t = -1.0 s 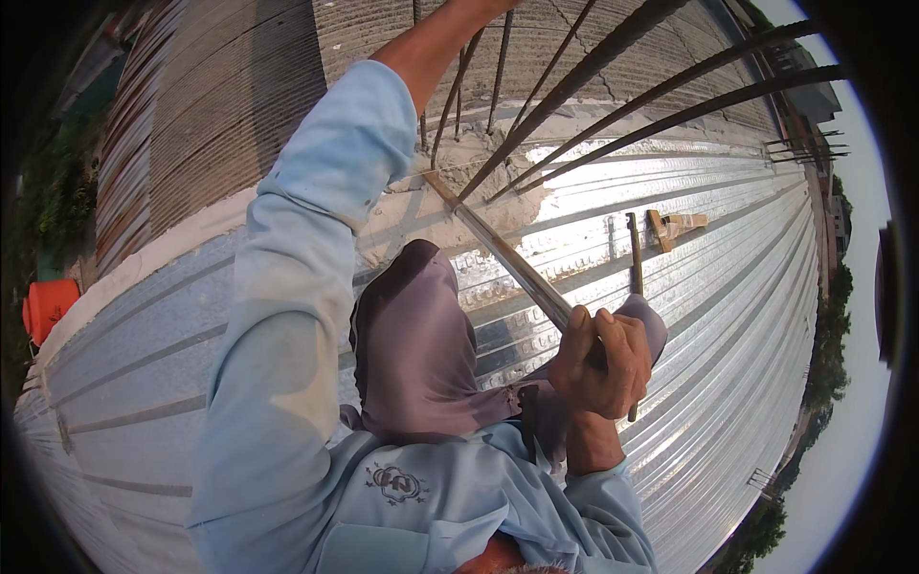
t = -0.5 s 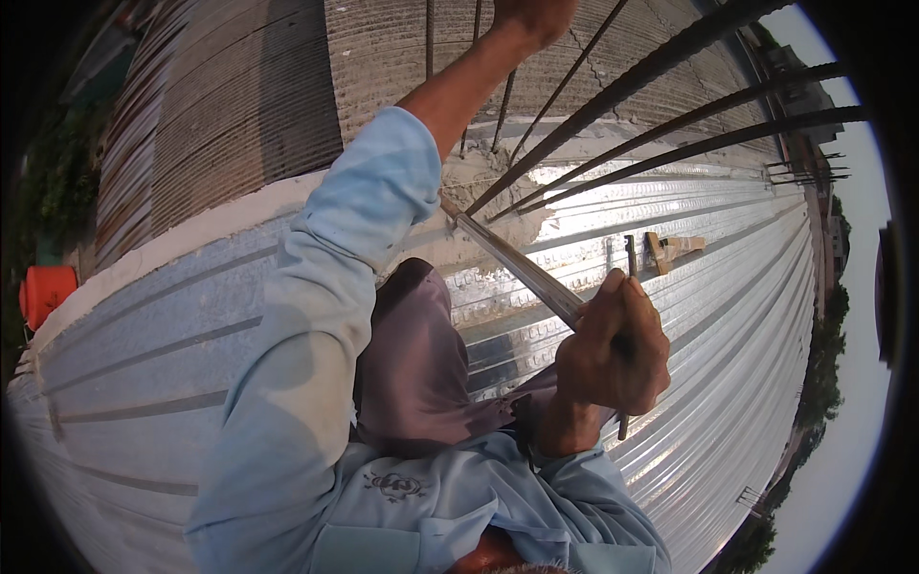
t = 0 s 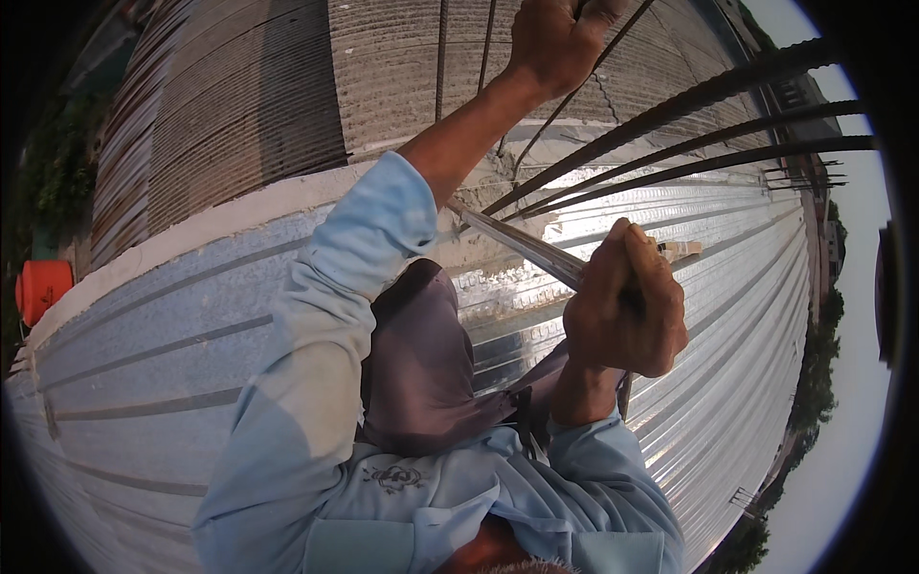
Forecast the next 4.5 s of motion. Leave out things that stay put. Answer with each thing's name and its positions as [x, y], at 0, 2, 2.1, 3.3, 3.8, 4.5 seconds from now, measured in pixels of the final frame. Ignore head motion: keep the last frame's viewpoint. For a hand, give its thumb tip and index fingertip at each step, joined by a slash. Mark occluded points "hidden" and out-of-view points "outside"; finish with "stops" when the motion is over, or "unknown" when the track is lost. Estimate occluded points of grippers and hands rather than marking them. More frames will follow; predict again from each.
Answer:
rebar bending tool with chrome pipe handle: [520, 244] [495, 262] [495, 267] [530, 345] [542, 344] [514, 335]
left hand: [610, 3]/[590, 30] [450, 198]/[451, 212] [452, 200]/[453, 214] [533, 319]/[523, 328] [449, 284]/[439, 284] [485, 254]/[478, 252]
right hand: [614, 235]/[635, 224] [561, 309]/[584, 297] [562, 317]/[586, 306] [559, 417]/[566, 408] [552, 425]/[557, 422] [530, 417]/[534, 414]

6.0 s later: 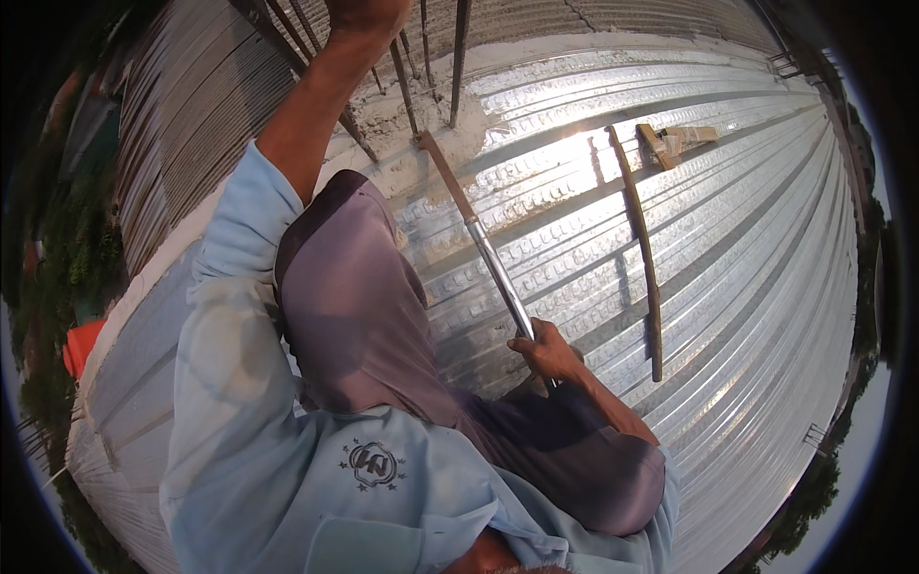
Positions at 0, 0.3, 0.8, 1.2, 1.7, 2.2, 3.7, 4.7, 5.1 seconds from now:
rebar bending tool with chrome pipe handle: [481, 240] [474, 234] [482, 235] [480, 227] [480, 225] [486, 213] outside [523, 194] [515, 206]
left hand: outside outside outside outside outside outside outside [502, 191]/[505, 166] [453, 161]/[472, 167]
right hand: [511, 342]/[522, 344] [508, 339]/[524, 345] [528, 343]/[534, 340] [525, 348]/[531, 326] [550, 374]/[552, 354] [571, 358]/[567, 329] unknown

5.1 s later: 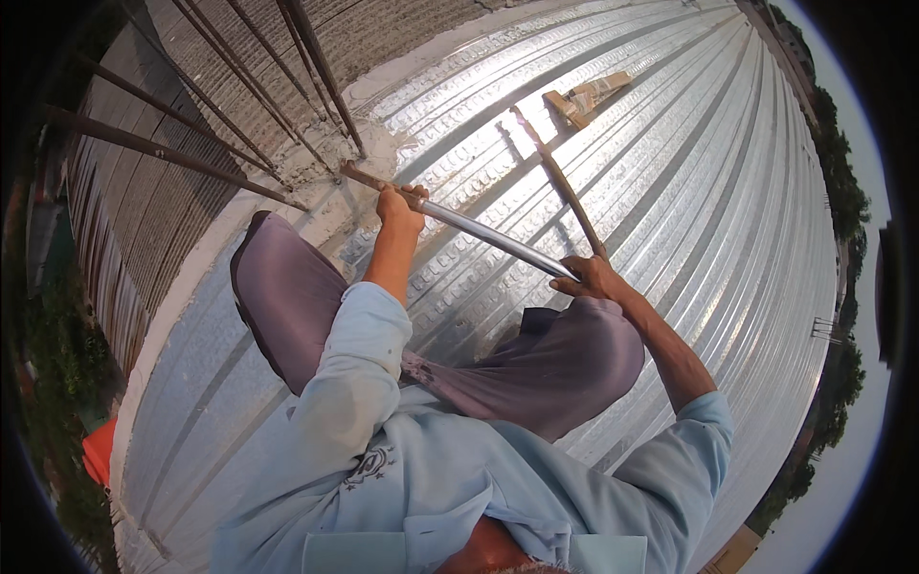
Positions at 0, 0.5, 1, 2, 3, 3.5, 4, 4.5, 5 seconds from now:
rebar bending tool with chrome pipe handle: [442, 214] [467, 247] [419, 240] [416, 211] [400, 218] [401, 173] [319, 150] [255, 135] [270, 113]
left hand: [381, 186]/[399, 187] [443, 202]/[444, 208] [379, 204]/[381, 210] [354, 175]/[361, 179] [356, 177]/[364, 179] [335, 162]/[338, 172] outside/[223, 22] [265, 13]/[243, 32] [313, 81]/[338, 80]
right hand: [559, 288]/[568, 279] [550, 333]/[558, 337] [501, 313]/[516, 318] [526, 318]/[522, 278] [553, 332]/[542, 296] [407, 95]/[438, 77] [374, 54]/[399, 39] [264, 27]/outside [247, 2]/outside

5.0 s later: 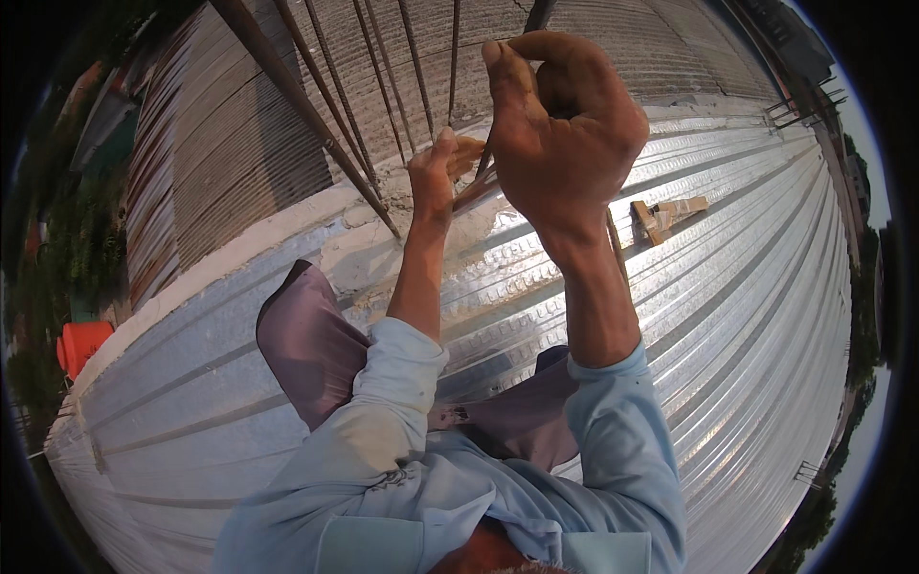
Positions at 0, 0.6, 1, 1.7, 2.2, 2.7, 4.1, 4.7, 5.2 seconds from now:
rebar bending tool with chrome pipe handle: [481, 185] [461, 144] [469, 179] [534, 268] [504, 305] [521, 259] [477, 291] [468, 292] [459, 310]
left hand: [461, 130]/[477, 135] [473, 149]/[466, 165] [490, 162]/[476, 185] [557, 264]/[542, 266] [517, 323]/[529, 317] [470, 199]/[471, 203] [464, 246]/[437, 235] [461, 247]/[443, 236] [450, 261]/[426, 248]
right hand: [497, 57]/[523, 47] outside [477, 66]/[499, 55] [630, 329]/[639, 301] [551, 376]/[560, 377] [572, 357]/[585, 374] [502, 371]/[514, 363] [490, 366]/[498, 354] [486, 408]/[486, 404]

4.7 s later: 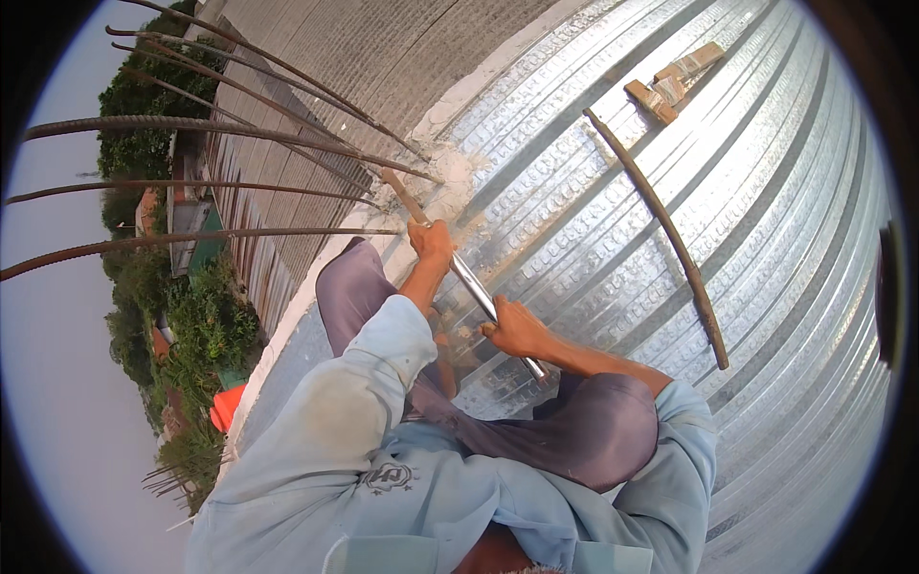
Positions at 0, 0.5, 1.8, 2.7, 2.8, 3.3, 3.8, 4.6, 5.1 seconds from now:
rebar bending tool with chrome pipe handle: [455, 263] [458, 281] [470, 281] [442, 249] [445, 250] [461, 260] [466, 251] [480, 243] [502, 262]
left hand: [441, 224]/[426, 221] [441, 239]/[420, 236] [450, 245]/[431, 244] [247, 110]/[246, 114] [229, 92]/[230, 100] [225, 97]/[226, 104] [234, 97]/[236, 102] [257, 84]/[261, 89] [371, 168]/[350, 154]
right hand: [488, 328]/[502, 313] [501, 370]/[507, 365] [517, 370]/[523, 337] [501, 324]/[507, 291] [490, 311]/[496, 279] [488, 315]/[492, 288] [494, 313]/[501, 294] [521, 314]/[533, 301] [534, 334]/[547, 326]

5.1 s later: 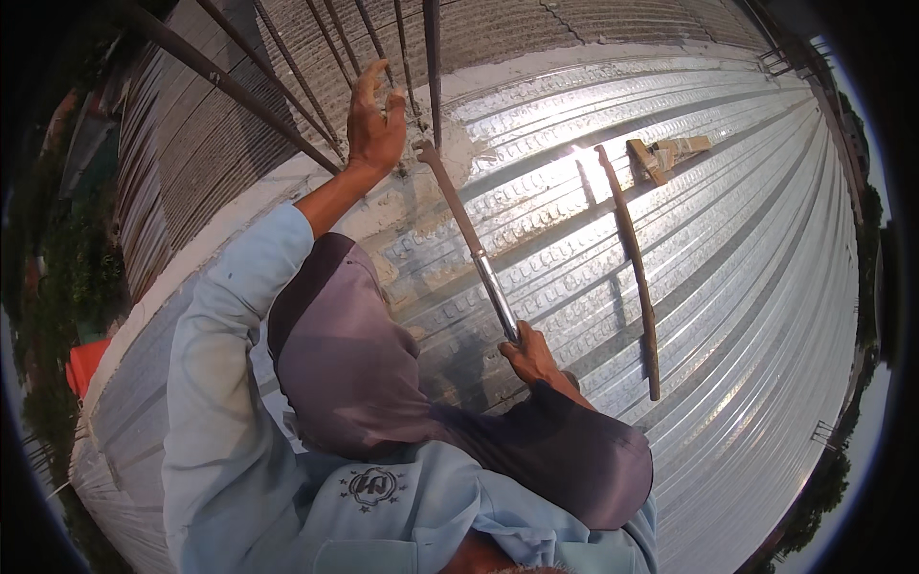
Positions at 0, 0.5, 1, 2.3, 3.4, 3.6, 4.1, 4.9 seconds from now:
rebar bending tool with chrome pipe handle: [481, 260] [464, 241] [440, 235] [469, 255] [482, 250] [482, 256] [468, 254] [450, 248]
left hand: [395, 98]/[377, 71] [433, 248]/[446, 216] [426, 256]/[432, 214] [396, 248]/[399, 240] [403, 251]/[407, 242] [402, 248]/[407, 240] [448, 206]/[464, 217] [438, 176]/[437, 187]
right hand: [506, 345]/[515, 338] [487, 333]/[498, 333] [466, 324]/[476, 317] [486, 339]/[496, 336] [506, 342]/[519, 335] [508, 346]/[520, 338] [498, 343]/[517, 334] [474, 478]/[485, 391]

